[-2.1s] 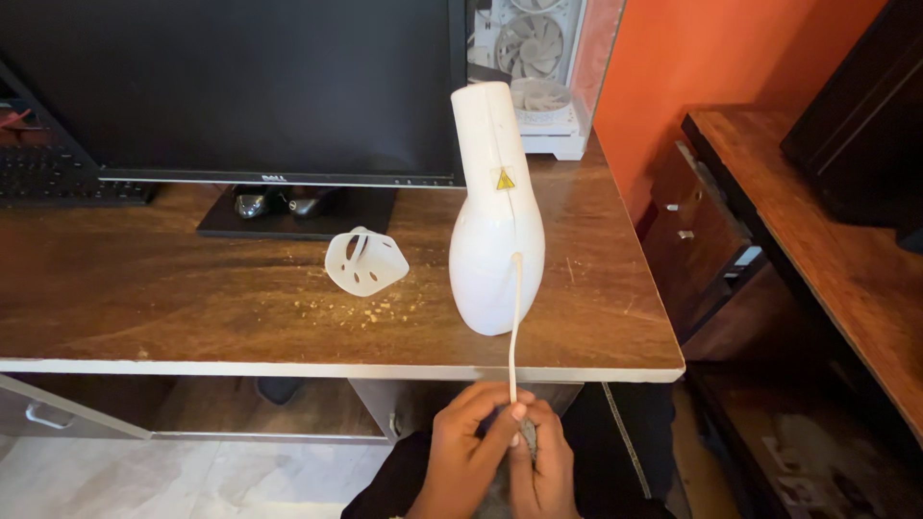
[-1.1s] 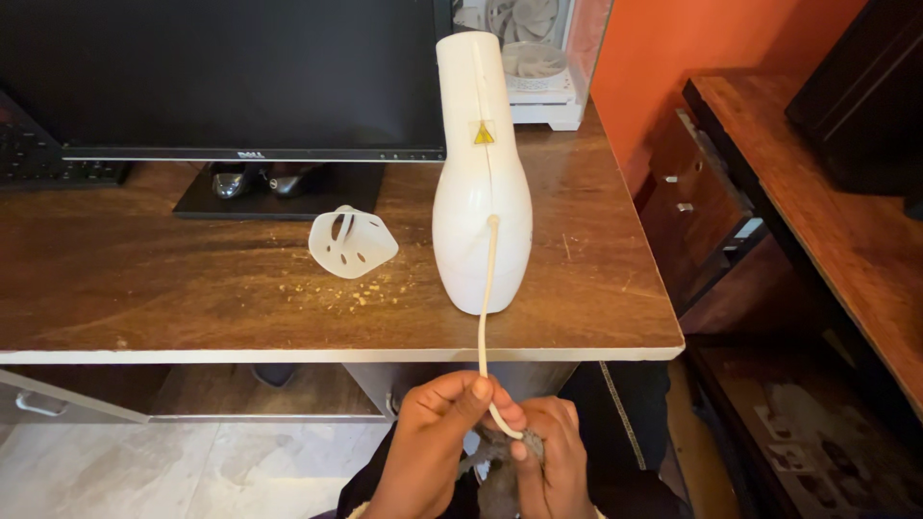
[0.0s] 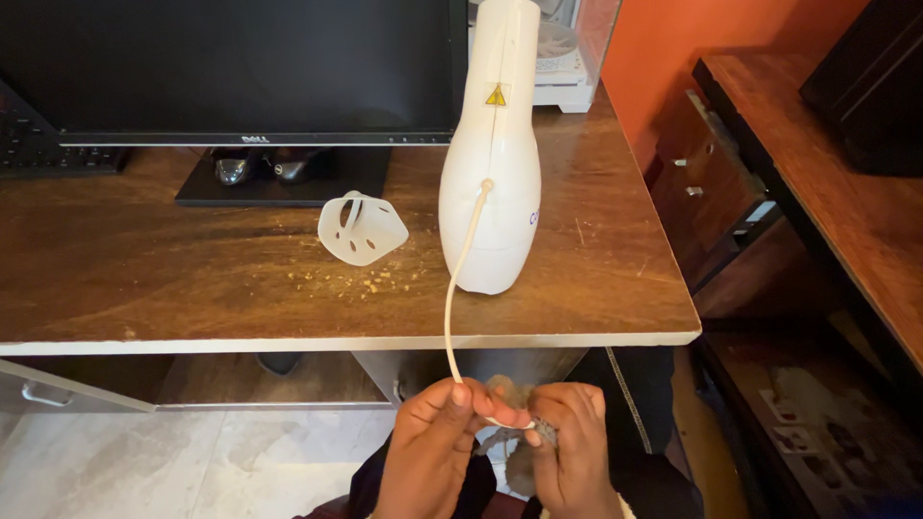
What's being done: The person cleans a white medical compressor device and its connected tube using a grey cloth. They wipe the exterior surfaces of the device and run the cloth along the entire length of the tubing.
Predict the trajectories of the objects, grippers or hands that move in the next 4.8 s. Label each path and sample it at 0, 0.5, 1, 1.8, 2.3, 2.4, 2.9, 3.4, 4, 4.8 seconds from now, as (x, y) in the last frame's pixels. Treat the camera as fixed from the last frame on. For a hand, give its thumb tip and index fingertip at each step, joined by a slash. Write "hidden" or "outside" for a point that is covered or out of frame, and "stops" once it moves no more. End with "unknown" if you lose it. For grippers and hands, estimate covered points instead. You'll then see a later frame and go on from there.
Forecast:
grey cloth: (542, 431) (532, 447) (532, 459) (522, 467) (527, 468) (524, 472) (600, 410) (617, 397) (723, 318) (620, 309)
white compressor tube: (454, 368) (431, 401) (418, 424) (400, 435) (408, 443) (408, 450) (438, 451) (448, 449) (503, 440) (500, 366)
left hand: (457, 386)/(489, 411) (516, 445)/(532, 416) (495, 449)/(525, 436) (496, 451)/(514, 424) (508, 459)/(533, 437) (513, 464)/(538, 449) (486, 464)/(532, 463) (445, 465)/(503, 462) (460, 446)/(533, 423) (501, 407)/(529, 360)
right hand: (526, 424)/(531, 407) (519, 441)/(522, 420) (516, 447)/(519, 432) (513, 456)/(517, 432) (519, 450)/(523, 435) (529, 444)/(531, 434) (599, 431)/(619, 421) (632, 429)/(640, 408) (717, 318)/(745, 355) (635, 296)/(645, 284)

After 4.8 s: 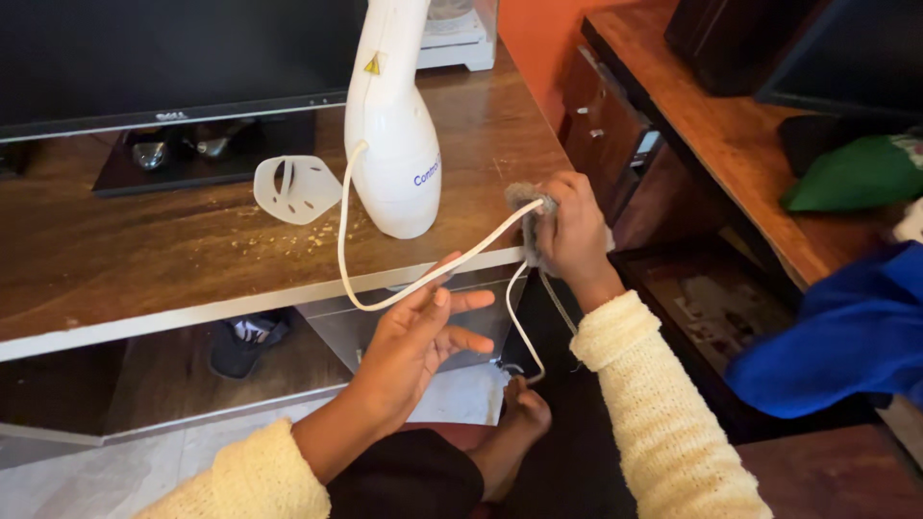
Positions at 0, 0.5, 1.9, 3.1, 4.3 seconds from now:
grey cloth: (531, 213) (513, 219) (513, 220) (471, 331) (474, 344)
white compressor tube: (440, 271) (442, 253) (437, 273) (385, 314) (388, 321)
left hand: (442, 292)/(463, 262) (505, 371)/(521, 347) (482, 298)/(490, 288) (467, 298)/(473, 294) (471, 327)/(470, 322)
right hand: (542, 203)/(545, 186) (513, 207)/(519, 194) (519, 208)/(525, 199) (472, 307)/(456, 303) (467, 330)/(470, 315)

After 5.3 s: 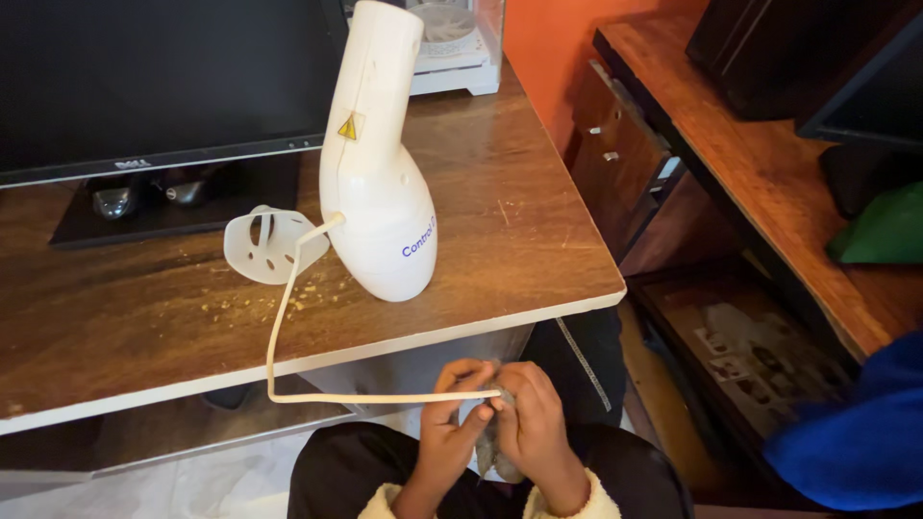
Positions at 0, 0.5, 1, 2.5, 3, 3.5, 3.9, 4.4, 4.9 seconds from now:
grey cloth: (495, 425) (475, 432) (477, 416) (513, 396) (491, 398) (495, 388) (518, 345) (518, 329) (524, 332)
white compressor tube: (368, 398) (362, 405) (348, 398) (330, 408) (334, 448) (389, 445) (405, 362) (400, 311) (414, 321)
left hand: (493, 408)/(491, 371) (474, 404)/(479, 391) (441, 402)/(447, 398) (413, 384)/(415, 377) (485, 395)/(480, 374) (498, 391)/(492, 383) (513, 299)/(516, 288) (485, 281)/(492, 287) (489, 289)/(491, 278)
right hand: (496, 394)/(497, 380) (476, 400)/(477, 383) (479, 394)/(480, 381) (518, 367)/(521, 354) (490, 387)/(492, 371) (493, 385)/(500, 364) (526, 307)/(528, 285) (514, 296)/(523, 287) (525, 295)/(531, 287)

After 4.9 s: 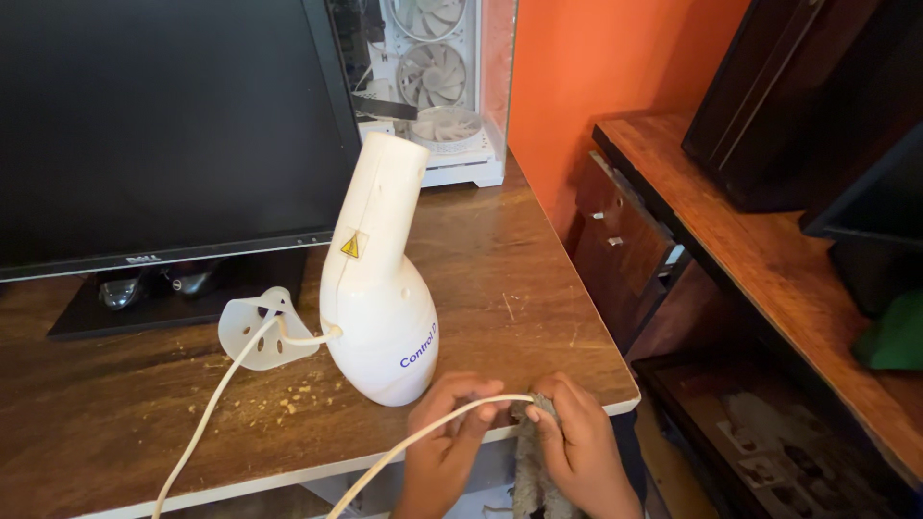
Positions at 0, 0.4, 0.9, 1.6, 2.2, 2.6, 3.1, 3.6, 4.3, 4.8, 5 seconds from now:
grey cloth: (529, 454) (527, 458) (527, 459) (529, 467) (526, 467) (526, 472) (525, 469) (522, 474) (532, 480) (524, 474) (535, 468)
white compressor tube: (411, 440) (420, 445) (399, 427) (405, 444) (402, 446) (399, 443) (377, 422) (383, 441) (395, 449) (401, 457) (399, 442)
left hand: (491, 406)/(493, 391) (506, 409)/(510, 402) (481, 396)/(495, 394) (508, 410)/(518, 405) (510, 414)/(514, 392) (507, 415)/(516, 408) (473, 402)/(481, 399) (502, 417)/(509, 401) (496, 413)/(497, 410) (494, 416)/(496, 420) (477, 411)/(472, 404)
right hand: (530, 410)/(536, 401) (524, 414)/(528, 401) (523, 413)/(529, 402) (526, 421)/(530, 407) (528, 418)/(534, 410) (525, 422)/(529, 407) (521, 419)/(533, 411) (525, 422)/(532, 413) (536, 430)/(543, 414) (526, 438)/(531, 416) (539, 428)/(545, 413)

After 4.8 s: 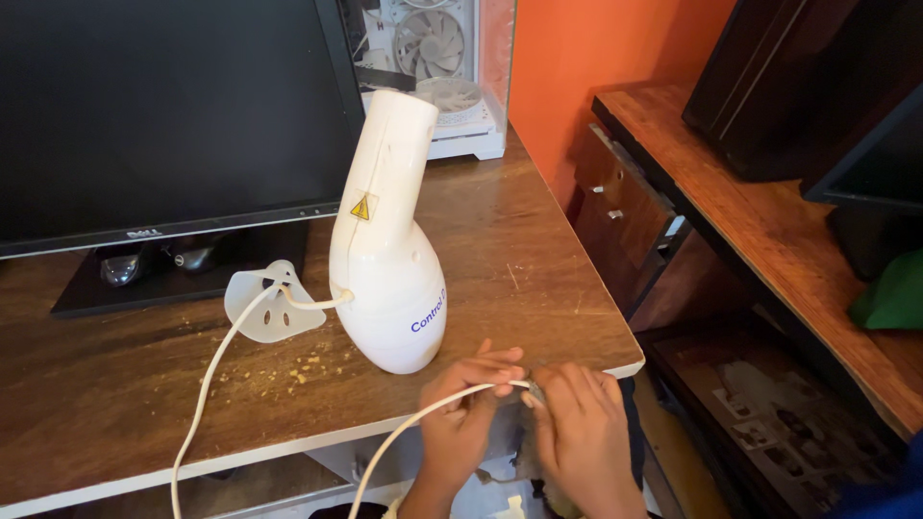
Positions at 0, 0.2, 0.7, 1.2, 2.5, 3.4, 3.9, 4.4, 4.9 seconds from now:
grey cloth: (531, 432) (541, 426) (526, 429) (533, 438) (524, 447) (526, 454) (528, 455) stops
white compressor tube: (411, 420) (408, 405) (402, 402) (415, 419) (407, 427) (395, 411) (386, 401) (395, 425) (378, 409)
left hand: (500, 379)/(502, 382) (484, 375)/(479, 368) (496, 378)/(492, 378) (515, 388)/(509, 383) (514, 407)/(502, 402) (511, 409)/(506, 407) (488, 401)/(473, 398) (521, 411)/(514, 407) (495, 405)/(485, 403)
right hand: (532, 398)/(537, 377) (545, 389)/(551, 374) (521, 404)/(528, 379) (544, 404)/(549, 382) (526, 426)/(528, 396) (522, 427)/(526, 409) (522, 427)/(528, 414) (535, 419)/(541, 405) (529, 426)/(535, 412)

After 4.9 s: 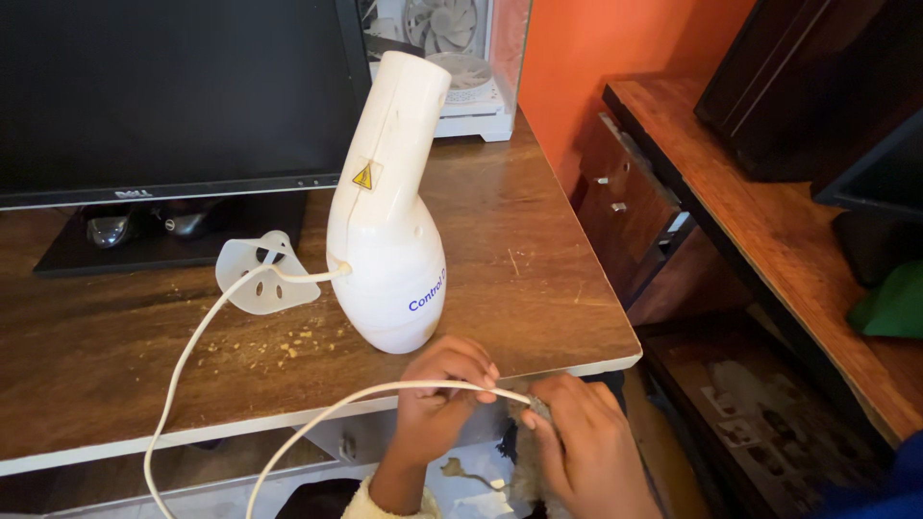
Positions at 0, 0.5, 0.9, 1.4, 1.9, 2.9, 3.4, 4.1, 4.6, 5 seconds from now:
grey cloth: (526, 447) (530, 447) (514, 450) (526, 441) (519, 444) (496, 440) (538, 421) (502, 441) (535, 438) (529, 444)
white compressor tube: (375, 388) (374, 394) (377, 403) (371, 388) (359, 377) (351, 376) (362, 400) (349, 379) (360, 401) (357, 391)
left hand: (494, 390)/(483, 387) (500, 399)/(497, 392) (504, 403)/(498, 399) (513, 400)/(509, 386) (485, 382)/(483, 378) (468, 381)/(476, 380) (489, 377)/(489, 374) (465, 390)/(472, 382) (519, 395)/(507, 383) (489, 384)/(479, 382)
right hand: (527, 413)/(534, 399) (530, 411)/(538, 398) (514, 419)/(521, 404) (527, 412)/(532, 395) (517, 414)/(525, 399) (496, 414)/(504, 398) (541, 391)/(550, 381) (504, 419)/(513, 401) (541, 405)/(547, 390) (535, 415)/(539, 402)

